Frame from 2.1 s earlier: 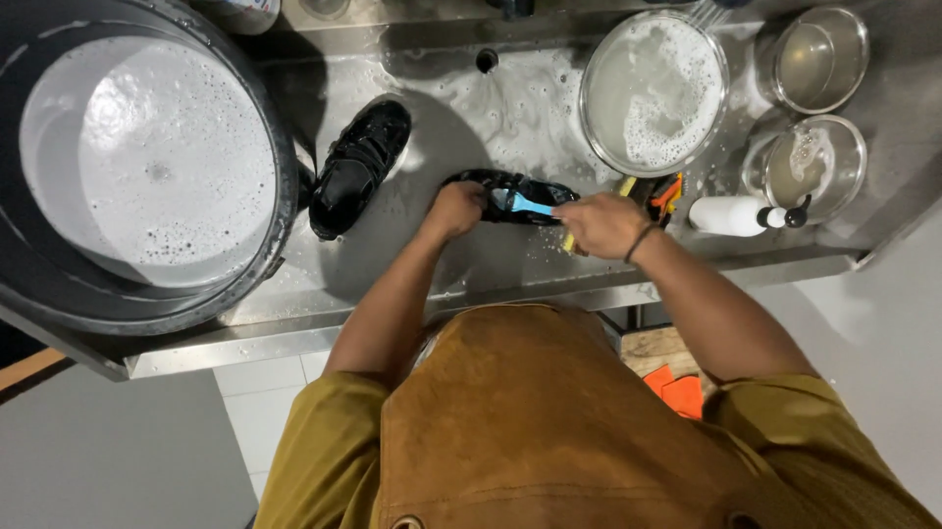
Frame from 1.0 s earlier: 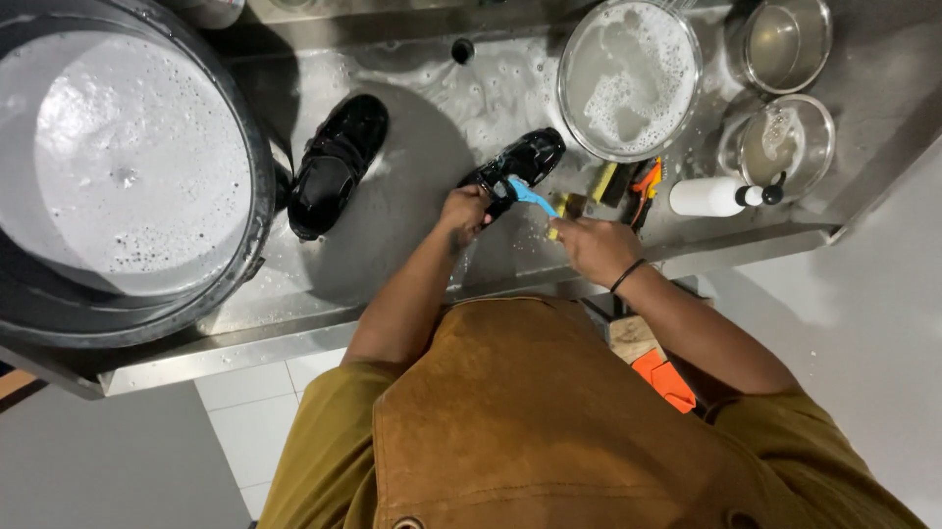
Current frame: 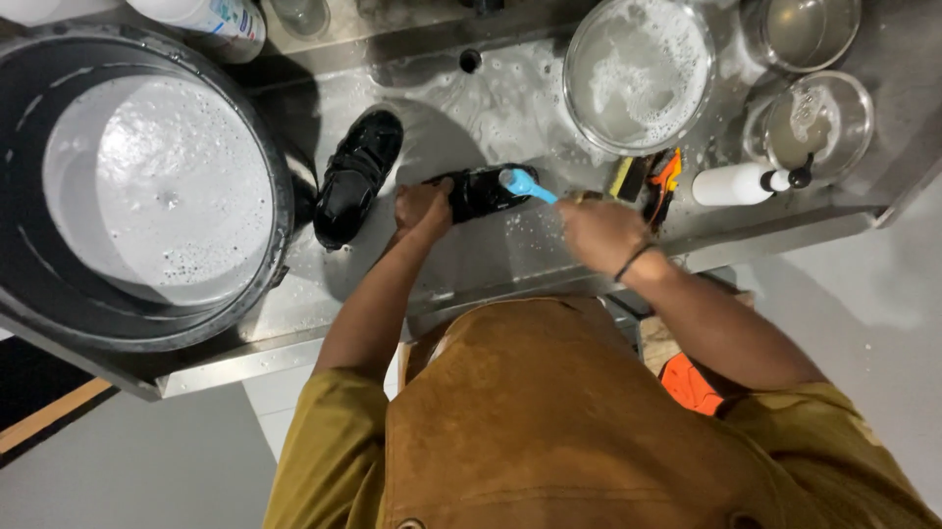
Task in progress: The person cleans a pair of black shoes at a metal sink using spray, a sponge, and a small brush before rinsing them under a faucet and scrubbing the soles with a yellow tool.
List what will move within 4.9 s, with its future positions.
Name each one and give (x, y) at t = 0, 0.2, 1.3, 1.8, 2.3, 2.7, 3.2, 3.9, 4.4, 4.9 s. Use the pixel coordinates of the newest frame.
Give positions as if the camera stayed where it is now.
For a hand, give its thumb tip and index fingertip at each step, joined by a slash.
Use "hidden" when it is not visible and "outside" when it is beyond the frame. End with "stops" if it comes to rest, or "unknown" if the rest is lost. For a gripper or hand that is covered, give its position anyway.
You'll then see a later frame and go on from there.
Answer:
black strap shoe: (474, 193) (469, 194) (458, 204) (441, 201) (422, 201) (420, 206) (431, 217) (466, 193) stops
blue long-handled brush: (537, 191) (512, 193) (486, 205) (449, 200) (436, 198) (429, 199) (499, 233) (549, 220) (493, 203) (489, 194)
left hand: (446, 185)/(412, 190) (439, 208)/(443, 198) (430, 210)/(432, 218) (410, 204)/(413, 199) (401, 201)/(399, 203) (405, 217)/(413, 212) (401, 215)/(400, 207) (443, 180)/(433, 152) (429, 186)/(431, 160) (447, 179)/(439, 176)
right hand: (561, 228)/(554, 221) (546, 222)/(533, 212) (517, 211)/(503, 206) (480, 206)/(464, 200) (467, 208)/(451, 204) (451, 205)/(443, 203) (533, 233)/(519, 224) (585, 234)/(573, 219) (524, 220)/(516, 215) (507, 196)/(518, 218)

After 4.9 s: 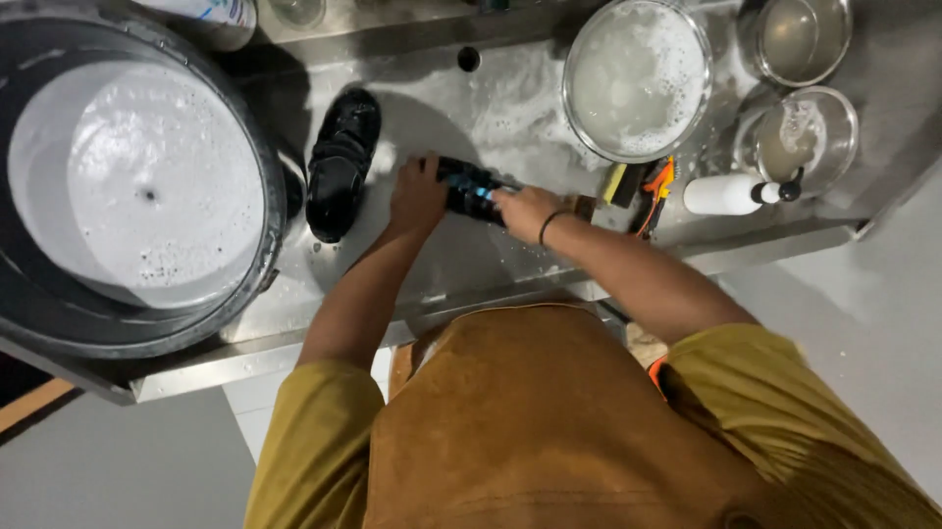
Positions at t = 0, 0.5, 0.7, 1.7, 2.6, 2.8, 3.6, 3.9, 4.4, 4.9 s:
black strap shoe: (468, 191) (479, 177) (477, 172) (486, 165) (496, 159) (499, 151) (488, 141) (484, 161) (478, 156) (488, 161)
blue long-handled brush: (489, 193) (629, 108) (519, 191) (490, 176) (516, 181) (519, 177) (582, 172) (542, 161) (512, 170) (521, 172)
left hand: (446, 174)/(438, 171) (476, 247)/(458, 197) (480, 247)/(469, 195) (497, 239)/(480, 219) (507, 229)/(488, 208) (515, 226)/(491, 204) (468, 197)/(467, 185) (467, 206)/(466, 200) (462, 175)/(459, 150) (465, 189)/(460, 159)
right hand: (508, 195)/(517, 217) (649, 141)/(638, 143) (550, 216)/(542, 204) (501, 195)/(502, 201) (535, 181)/(532, 190) (534, 176)/(541, 186) (617, 203)/(605, 187) (564, 176)/(550, 163) (521, 182)/(517, 181) (534, 190)/(530, 188)

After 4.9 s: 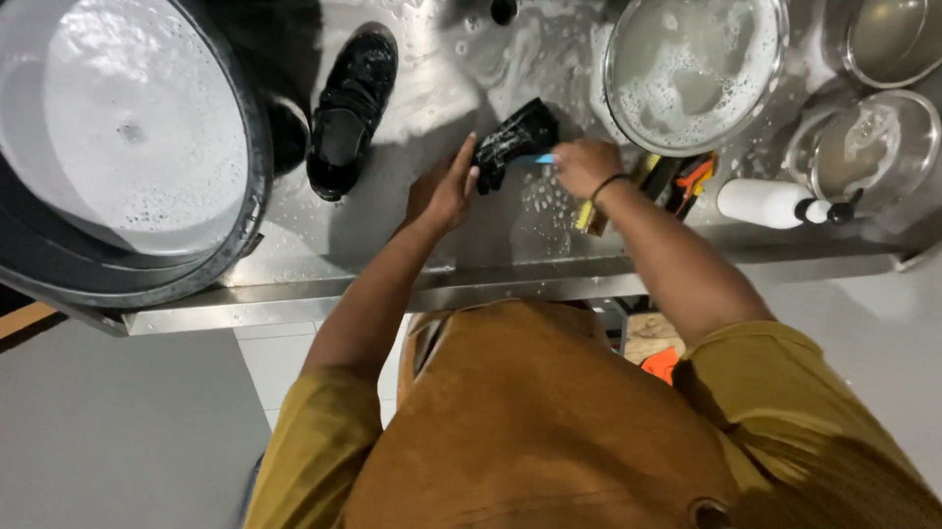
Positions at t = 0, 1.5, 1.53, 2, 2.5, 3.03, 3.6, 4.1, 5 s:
black strap shoe: (505, 145) (456, 136) (457, 135) (438, 121) (437, 116) (448, 124) (474, 145) (480, 143) (455, 178)
blue long-handled brush: (540, 159) (640, 140) (642, 143) (610, 134) (599, 129) (693, 81) (524, 168) (521, 157) (711, 93)
left hand: (475, 174)/(475, 139) (390, 168)/(389, 173) (389, 169)/(388, 174) (415, 169)/(409, 189) (468, 88)/(453, 49) (438, 131)/(411, 111) (471, 168)/(479, 129) (467, 153)/(473, 115) (424, 247)/(402, 196)
right hand: (551, 181)/(548, 177) (689, 138)/(694, 121) (690, 145)/(683, 132) (616, 182)/(632, 162) (613, 173)/(615, 174) (717, 107)/(720, 115) (540, 174)/(547, 185) (526, 188)/(524, 199) (703, 147)/(700, 154)

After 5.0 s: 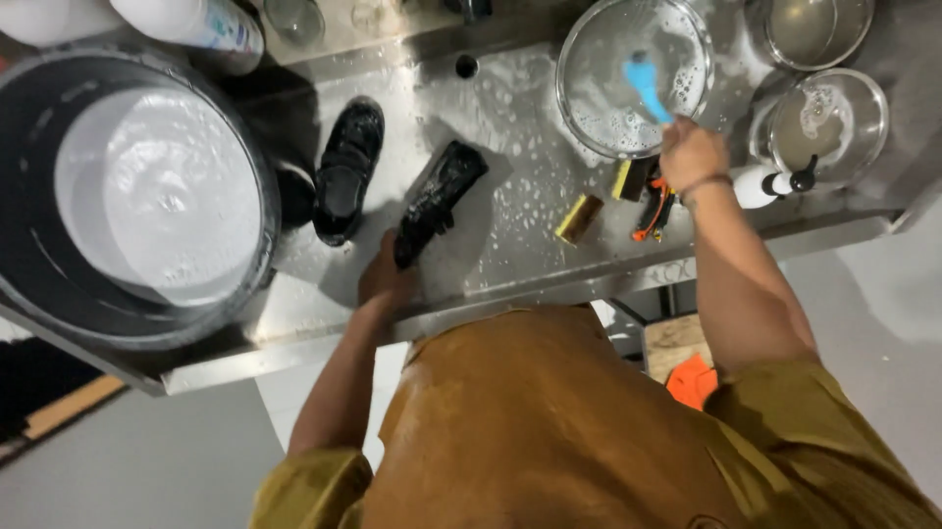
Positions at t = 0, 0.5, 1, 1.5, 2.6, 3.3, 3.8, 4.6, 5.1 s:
black strap shoe: (439, 201) (477, 146) (494, 143) (457, 143) (439, 140) (443, 136) (437, 134) (519, 113) (513, 112)
blue long-handled brush: (652, 97) (509, 160) (499, 182) (523, 181) (458, 170) (456, 138) (518, 179) (571, 206) (571, 206)
left hand: (418, 266)/(394, 224) (482, 129)/(481, 103) (511, 99)/(508, 80) (461, 78)/(458, 71) (425, 87)/(420, 55) (431, 92)/(428, 57) (406, 94)/(390, 65) (514, 109)/(507, 90) (484, 115)/(466, 89)
right hand: (655, 143)/(656, 151) (537, 199)/(540, 202) (537, 208)/(519, 196) (556, 189)/(550, 191) (477, 197)/(468, 179) (471, 158)/(474, 162) (538, 213)/(531, 186) (652, 37)/(650, 35) (636, 41)/(618, 45)

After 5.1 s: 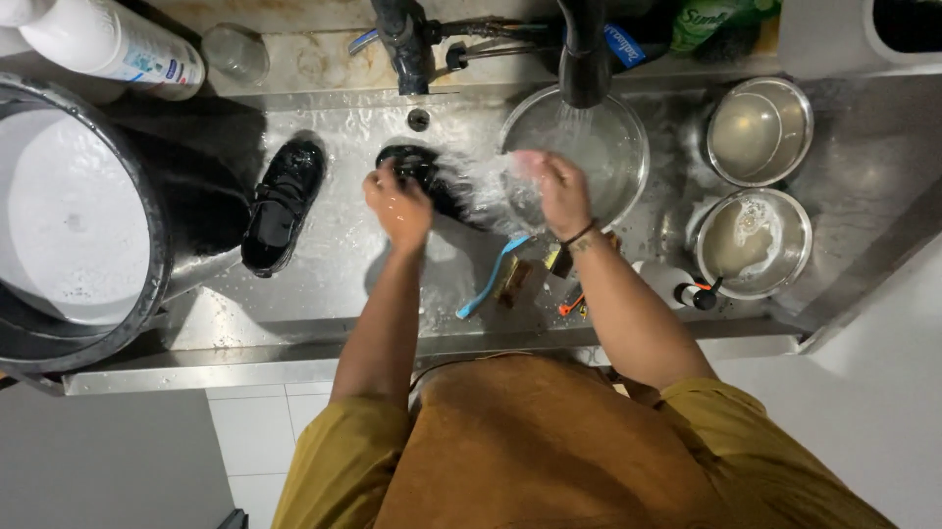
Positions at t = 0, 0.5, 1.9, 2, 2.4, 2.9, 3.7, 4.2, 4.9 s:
black strap shoe: (439, 184) (440, 199) (275, 239) (122, 236) (76, 236) (96, 233) outside (91, 354) (368, 292)
left hand: (409, 182)/(392, 158) (394, 153)/(389, 158) (187, 242)/(184, 211) (89, 244)/(84, 212) (111, 260)/(93, 218) (79, 247)/(106, 229) outside outside (161, 434)/(175, 314)
right hand: (544, 148)/(529, 147) (560, 149)/(558, 138) (306, 289)/(280, 220) (106, 333)/(14, 260) (79, 244)/(22, 199) (64, 214)/(103, 169) (165, 274)/(169, 217) (248, 377)/(297, 368) (440, 309)/(490, 283)

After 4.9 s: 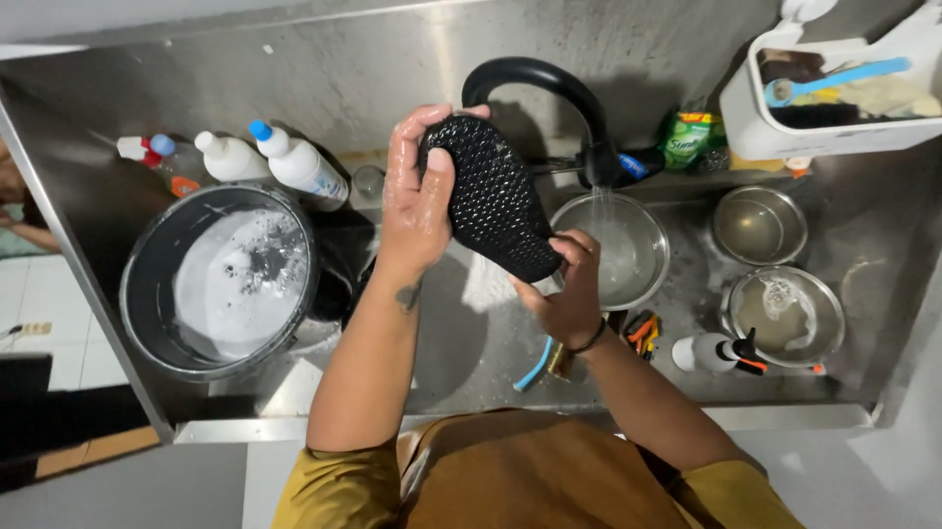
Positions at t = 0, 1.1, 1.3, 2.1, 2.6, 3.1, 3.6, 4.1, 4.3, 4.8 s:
black strap shoe: (489, 198) (470, 270) (487, 294) (507, 297) (516, 288) (497, 312) (479, 310) (478, 301) (482, 302) (487, 308)
black curved faucet spout: (556, 81) (581, 118) (496, 154) (469, 217) stops
thin yellow and black tool: (649, 339) (649, 339) (649, 339) (649, 339) (649, 339) (633, 345) (561, 279) (502, 266) (509, 257) (512, 268)
left hand: (437, 157)/(447, 119) (445, 234)/(452, 232) (483, 251)/(490, 245) (519, 273)/(520, 268) (520, 262)/(519, 257) (478, 267)/(489, 268) (460, 275)/(463, 268) (452, 266)/(456, 259) (450, 266)/(455, 258) (458, 272)/(461, 261)
right hand: (517, 278)/(554, 243) (582, 182)/(608, 154) (495, 258)/(511, 221) (568, 168)/(559, 165) (649, 365)/(647, 364) (637, 362)/(648, 357) (568, 301)/(576, 297) (493, 285)/(502, 287) (500, 276)/(508, 279) (498, 286)/(509, 289)

